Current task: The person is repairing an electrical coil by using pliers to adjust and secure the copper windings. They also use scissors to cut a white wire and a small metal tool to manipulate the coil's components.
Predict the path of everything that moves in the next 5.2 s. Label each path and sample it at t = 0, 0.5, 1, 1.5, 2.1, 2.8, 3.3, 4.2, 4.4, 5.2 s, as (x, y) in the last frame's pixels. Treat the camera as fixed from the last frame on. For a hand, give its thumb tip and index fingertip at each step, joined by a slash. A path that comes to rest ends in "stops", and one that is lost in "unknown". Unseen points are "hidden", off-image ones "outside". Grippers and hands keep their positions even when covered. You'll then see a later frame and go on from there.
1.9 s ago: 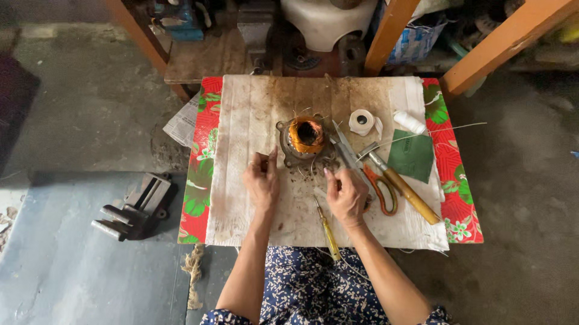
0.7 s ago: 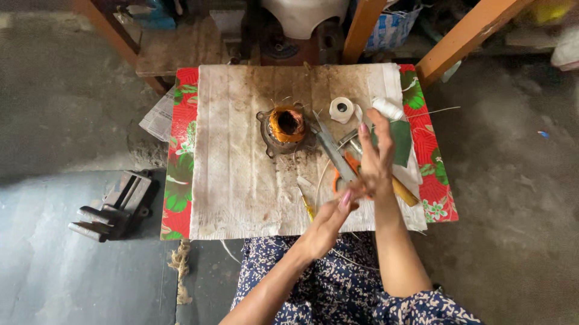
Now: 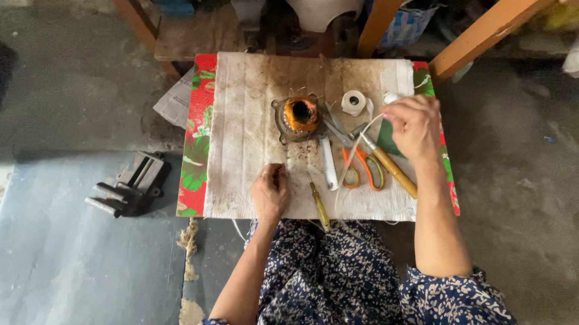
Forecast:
orange-handled scissors: (351, 147) (351, 147) (351, 147) (351, 147) (351, 147) (353, 146) (349, 149) (383, 187) (382, 186) (373, 180)
long white wire: (338, 188) (320, 190) (309, 220) (294, 235) (279, 293) (279, 302) (279, 303) (289, 294) (288, 293) (285, 290)
left hand: (281, 169)/(279, 168) (282, 166)/(285, 170) (329, 172)/(335, 171) (326, 206)/(330, 208) (323, 174)/(324, 175) (324, 174)/(325, 176) (326, 169)/(327, 168) (336, 151)/(337, 153) (337, 150)/(338, 150) (348, 156)/(347, 154)
right hand: (388, 111)/(383, 111) (338, 136)/(327, 135) (306, 266)/(296, 259) (361, 149)/(355, 145) (361, 153)/(361, 148) (353, 174)/(359, 156) (353, 177)/(360, 168) (391, 215)/(383, 202) (391, 215)/(382, 200) (380, 208)/(374, 191)

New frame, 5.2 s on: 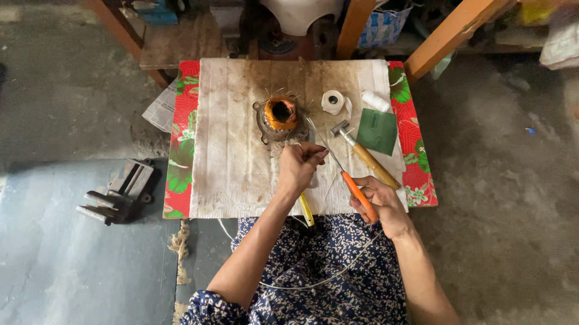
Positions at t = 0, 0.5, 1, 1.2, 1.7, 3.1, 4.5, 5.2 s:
orange-handled scissors: (345, 173) (342, 174) (344, 172) (347, 160) (336, 138) (330, 145) stops
long white wire: (270, 286) (269, 287) (267, 285) (264, 291) (283, 280) stops
short white wire pieces: hidden hidden (247, 102) (247, 102) (237, 102) (297, 173) (316, 163) (311, 159)
left hand: (324, 153)/(324, 151) (324, 156)/(324, 152) (323, 155)/(323, 152) (323, 170)/(323, 166) (243, 109)/(236, 99) (310, 172)/(306, 178) (315, 166)/(321, 162) (312, 160)/(318, 155)
right hand: (356, 201)/(351, 185) (354, 204)/(350, 185) (348, 201)/(349, 191) (345, 188)/(353, 174) (335, 167)/(349, 145) (315, 181)/(314, 177) (319, 182)/(318, 180) (333, 171)/(321, 170)

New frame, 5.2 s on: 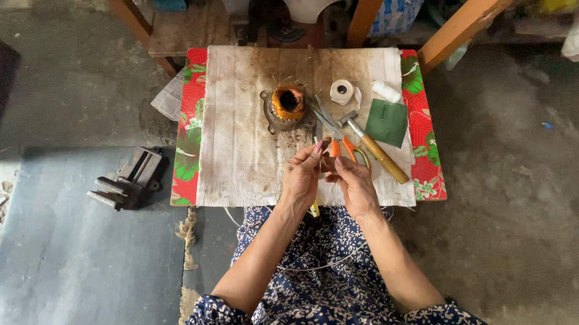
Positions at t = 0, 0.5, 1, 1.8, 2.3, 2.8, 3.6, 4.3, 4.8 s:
orange-handled scissors: (338, 136) (338, 136) (338, 136) (378, 165) (360, 183) (356, 166) (354, 163) (354, 161) (351, 159)
long white wire: (289, 269) (296, 261) (301, 260) (306, 265) (324, 261) (327, 261) stops
short white wire pieces: (318, 146) (315, 163) hidden hidden (331, 131) (335, 139) stops
left hand: (318, 150)/(325, 145) (317, 162)/(320, 162) (320, 166)/(319, 169) (324, 156)/(325, 155) (331, 136)/(334, 138) (335, 141)/(335, 142) stops
right hand: (340, 161)/(328, 160) (335, 164)/(335, 166) (345, 154)/(354, 148) (379, 196)/(379, 186) (370, 202)/(365, 209) (364, 182)/(361, 188) (362, 181)/(361, 182) stops

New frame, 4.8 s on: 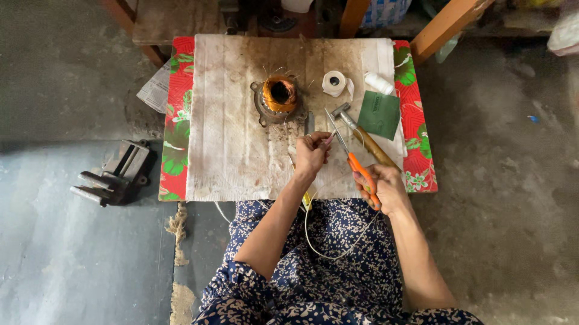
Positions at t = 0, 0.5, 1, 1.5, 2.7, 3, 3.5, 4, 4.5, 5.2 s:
orange-handled scissors: (350, 155) (350, 149) (357, 135) stops
long white wire: (326, 257) (326, 257) (326, 259) (326, 256) (307, 268) (307, 269) (300, 267) (313, 265) (319, 263) (424, 164)
short white wire pieces: (331, 135) (328, 131) (327, 131) (323, 132) (327, 127) (327, 127) (343, 134) (346, 132) hidden hidden
left hand: (331, 138)/(333, 137) (328, 136)/(329, 137) (328, 137)/(328, 140) (322, 136)/(322, 140) (327, 137)/(328, 136) (330, 135)/(330, 137) (342, 139)/(342, 140) (349, 148)/(343, 131) (340, 150)/(338, 153) (327, 142)/(327, 146)
right hand: (356, 175)/(358, 177) (353, 171)/(358, 170) (353, 160)/(367, 145) (334, 136)/(342, 137) (339, 172)/(343, 170) (339, 173)/(341, 172) (345, 155)/(345, 152) (358, 164)/(362, 161) (350, 156)/(350, 152) (345, 167)/(361, 150)

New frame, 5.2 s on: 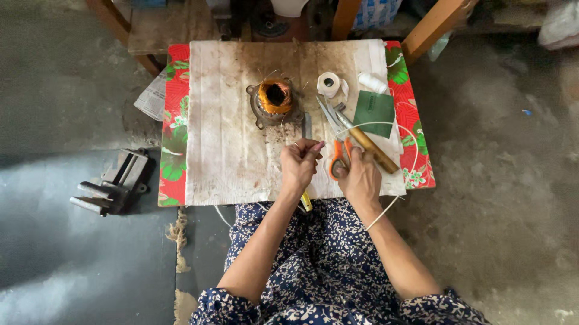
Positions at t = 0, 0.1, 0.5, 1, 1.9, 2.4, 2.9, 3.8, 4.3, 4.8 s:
orange-handled scissors: (342, 137) (341, 138) (353, 159) (358, 167) (347, 149) (348, 150) (350, 146) (333, 134) stops
long white wire: (415, 162) (421, 156) (423, 189) (424, 201) (421, 172) (418, 173) (405, 188) (397, 192) (444, 203) (392, 198)
left hand: (320, 145)/(321, 149) (320, 143)/(320, 147) (318, 133)/(320, 139) (315, 128)/(318, 134) (325, 132)/(327, 133) (326, 131)/(328, 132) (324, 134)/(325, 134) (322, 164)/(323, 155) (322, 135)/(319, 122) (402, 186)/(387, 167)
right hand: (339, 169)/(353, 151) (342, 168)/(353, 147) (367, 184)/(371, 168) (371, 194)/(372, 182) (359, 174)/(358, 169) (358, 175)/(360, 171) (357, 170)/(358, 166) (372, 160)/(373, 151) (402, 163)/(390, 168) (369, 180)/(372, 168)

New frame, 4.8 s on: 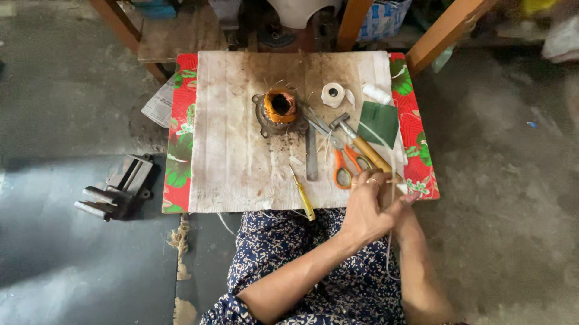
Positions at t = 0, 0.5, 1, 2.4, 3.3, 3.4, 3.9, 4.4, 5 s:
long white wire: (393, 208) (241, 44) (279, 52) (274, 83) stops
left hand: (403, 196)/(388, 177) (247, 74)/(262, 80) (220, 72)/(220, 68) (262, 124)/(256, 117) (292, 149)/(286, 146) (298, 149)/(290, 146) (307, 138)/(308, 138) (302, 143)/(304, 144) (302, 144)/(303, 145)
right hand: (370, 189)/(374, 178) (371, 202)/(362, 207) (351, 74)/(354, 76) (345, 122)/(344, 114) (346, 117)/(348, 106) (348, 117)/(349, 107) (331, 136)/(326, 126) (327, 137)/(323, 134) (314, 148)/(317, 148)

